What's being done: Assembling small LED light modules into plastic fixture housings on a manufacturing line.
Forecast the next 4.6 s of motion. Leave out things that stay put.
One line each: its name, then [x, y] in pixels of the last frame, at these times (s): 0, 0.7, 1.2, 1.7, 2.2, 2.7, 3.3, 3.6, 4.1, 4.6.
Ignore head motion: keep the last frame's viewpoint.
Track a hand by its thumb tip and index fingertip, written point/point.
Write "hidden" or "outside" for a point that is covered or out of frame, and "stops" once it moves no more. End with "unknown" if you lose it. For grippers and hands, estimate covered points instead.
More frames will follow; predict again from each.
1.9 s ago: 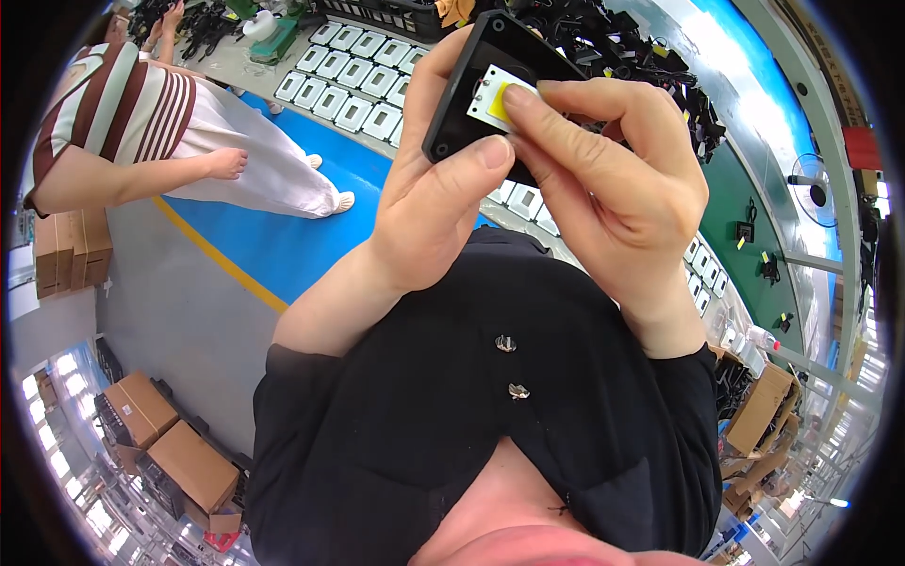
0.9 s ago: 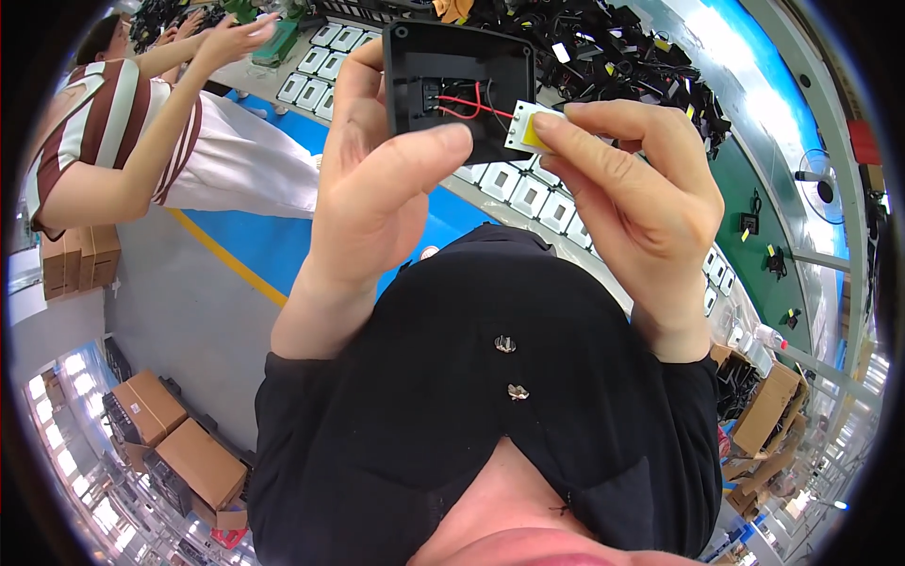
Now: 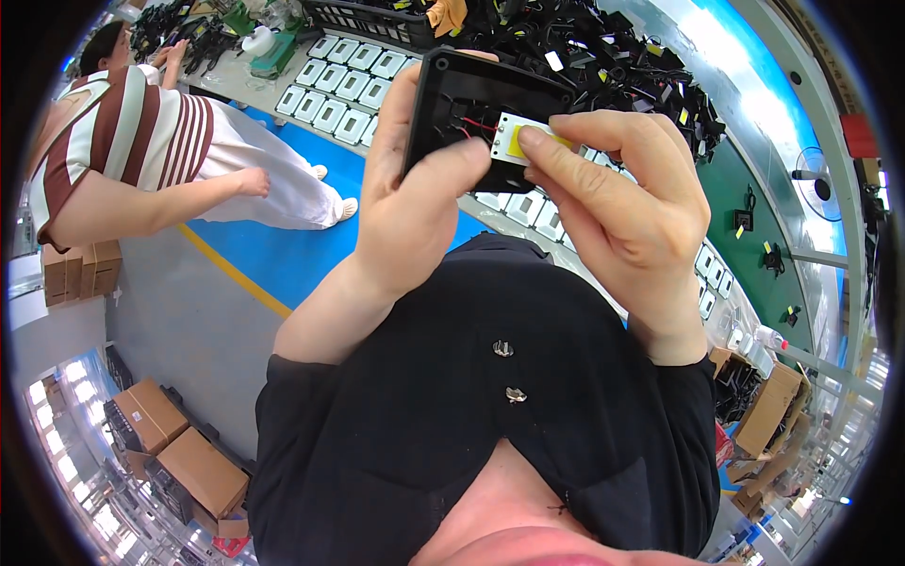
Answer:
black lamp housing with wired LED module: [484, 120] [493, 145] [496, 148] [471, 141] [416, 133] outside hidden hidden hidden hidden
black lamp housing with wired LED module: [744, 218] [744, 218] [744, 218] [744, 218] [744, 218] [744, 218] [744, 218] [800, 185] [745, 151] [510, 128]
left hand: [483, 139]/[469, 56] [488, 198]/[478, 85] [487, 196]/[478, 94] [454, 137]/[453, 94] [403, 133]/[398, 106] [320, 157]/[289, 122] [426, 168]/[425, 153] [524, 189]/[520, 177] [547, 160]/[552, 147] [497, 111]/[509, 85]
right hand: [548, 172]/[536, 135] [522, 175]/[489, 140] [528, 180]/[490, 147] [513, 145]/[513, 101] [430, 129]/[438, 136] outside [718, 193]/[724, 195] [728, 208]/[737, 211] [759, 158]/[750, 155] [528, 81]/[512, 59]

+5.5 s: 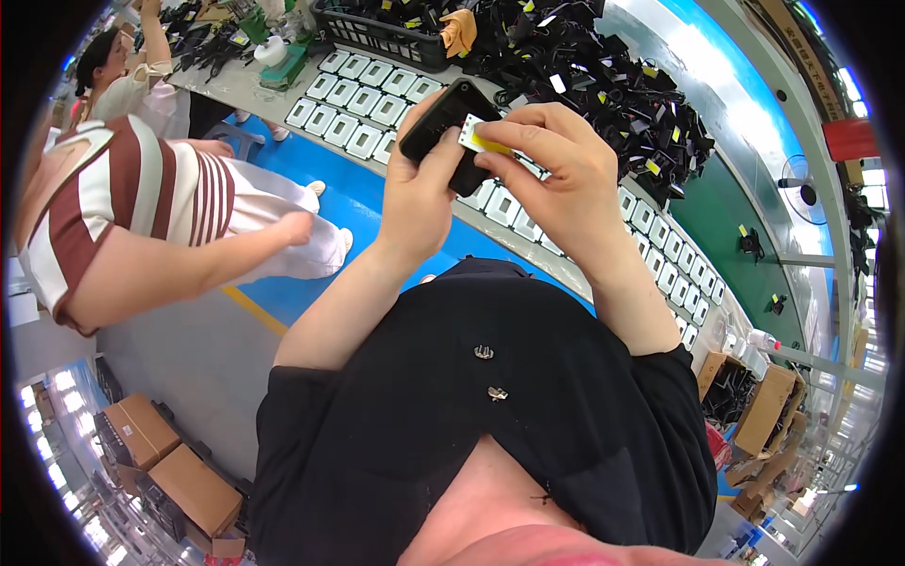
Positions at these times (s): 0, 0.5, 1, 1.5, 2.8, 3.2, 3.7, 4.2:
black lamp housing with wired LED module: [452, 136] [507, 225] [500, 244] [503, 243] hidden hidden hidden hidden
black lamp housing with wired LED module: [749, 243] [749, 243] [749, 243] [749, 243] [749, 243] [735, 229] [759, 211] [715, 235]
left hand: [451, 131]/[451, 96] [497, 230]/[477, 136] [468, 217]/[465, 169] [475, 213]/[458, 173] [518, 226]/[516, 209] [556, 243]/[551, 231] [600, 228]/[598, 214] [698, 179]/[676, 160]
right hand: [488, 160]/[490, 134] [502, 217]/[505, 198] [509, 230]/[493, 218] [497, 206]/[499, 201] [706, 239]/[709, 239] [721, 233]/[728, 233] [751, 224]/[751, 223] [717, 221]/[722, 213]

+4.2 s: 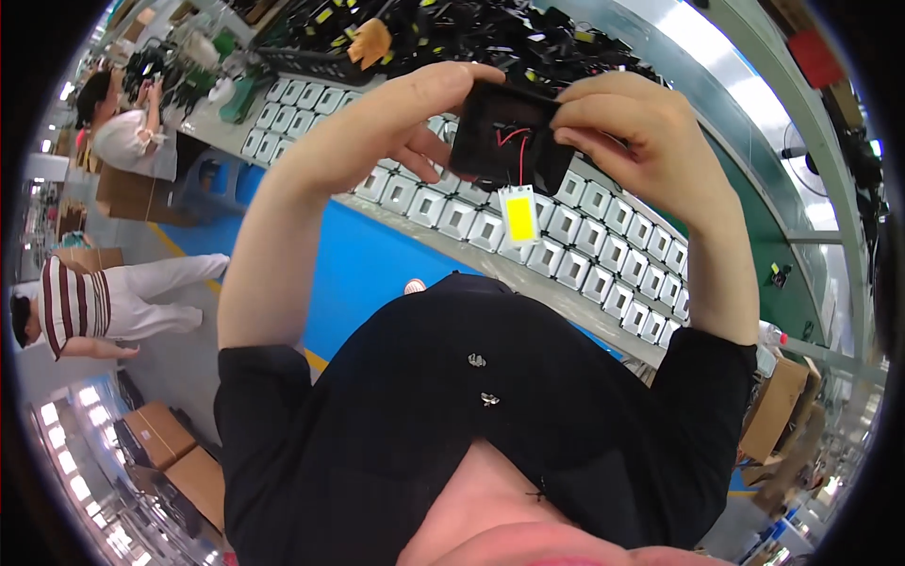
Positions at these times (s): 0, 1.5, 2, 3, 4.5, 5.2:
black lamp housing with wired LED module: [512, 139] [215, 215] [196, 245] [219, 222] hidden hidden
left hand: [461, 76]/[494, 80] [301, 163]/[277, 125] [282, 247]/[248, 143] [274, 187]/[247, 133] [287, 251]/[290, 231] [418, 302]/[413, 288]
right hand: [575, 136]/[575, 122] [353, 205]/[340, 181] [332, 220]/[286, 199] [344, 173]/[342, 119] [523, 96]/[518, 94] [657, 126]/[671, 129]

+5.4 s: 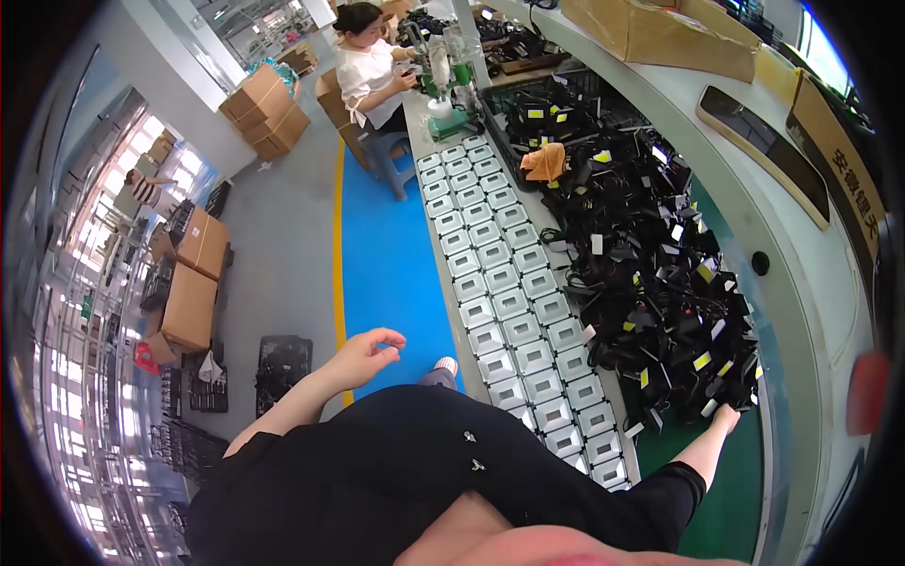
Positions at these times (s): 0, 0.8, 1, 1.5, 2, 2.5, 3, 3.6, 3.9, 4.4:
black lamp housing with wired LED module: hidden [693, 484] [708, 469] [484, 294] [419, 245] [375, 232] [358, 242] [360, 246] [339, 263] [333, 281]
left hand: [395, 351]/[403, 343] [410, 296]/[423, 291] [403, 292]/[417, 286] [439, 248]/[479, 249] [399, 220]/[429, 224] [366, 212]/[405, 199] [353, 212]/[386, 223] [368, 241]/[381, 217] [321, 277]/[354, 239] [309, 296]/[348, 246]
right hand: [728, 398]/[731, 408] [690, 494]/[696, 487] [703, 478]/[713, 464] [508, 293]/[481, 288] [471, 256]/[474, 241] [394, 267]/[385, 244] [391, 274]/[365, 257] [367, 287]/[357, 265] [352, 294]/[329, 267] [350, 312]/[325, 282]

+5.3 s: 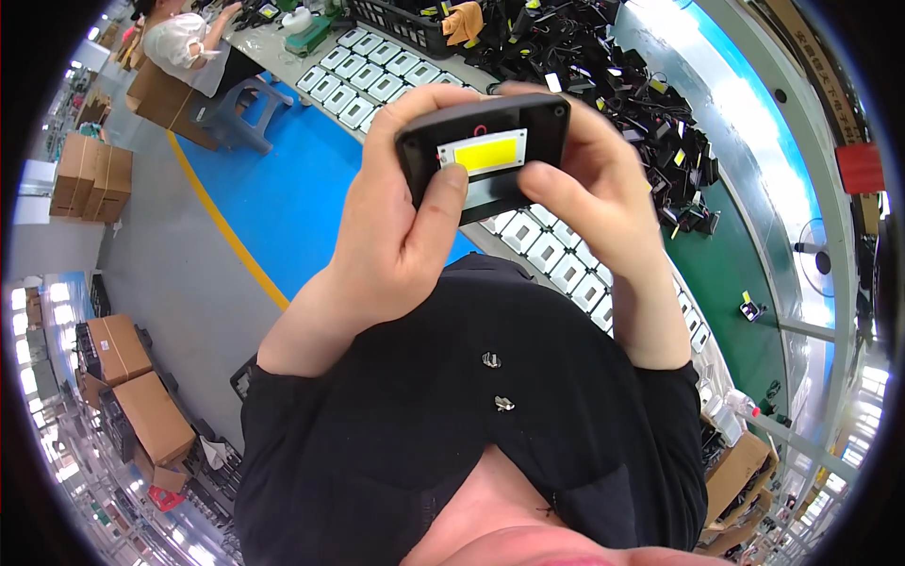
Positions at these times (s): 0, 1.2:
left hand: [455, 167]/[453, 89] [344, 179]/[349, 144]
right hand: [525, 167]/[525, 108] [491, 56]/[489, 53]

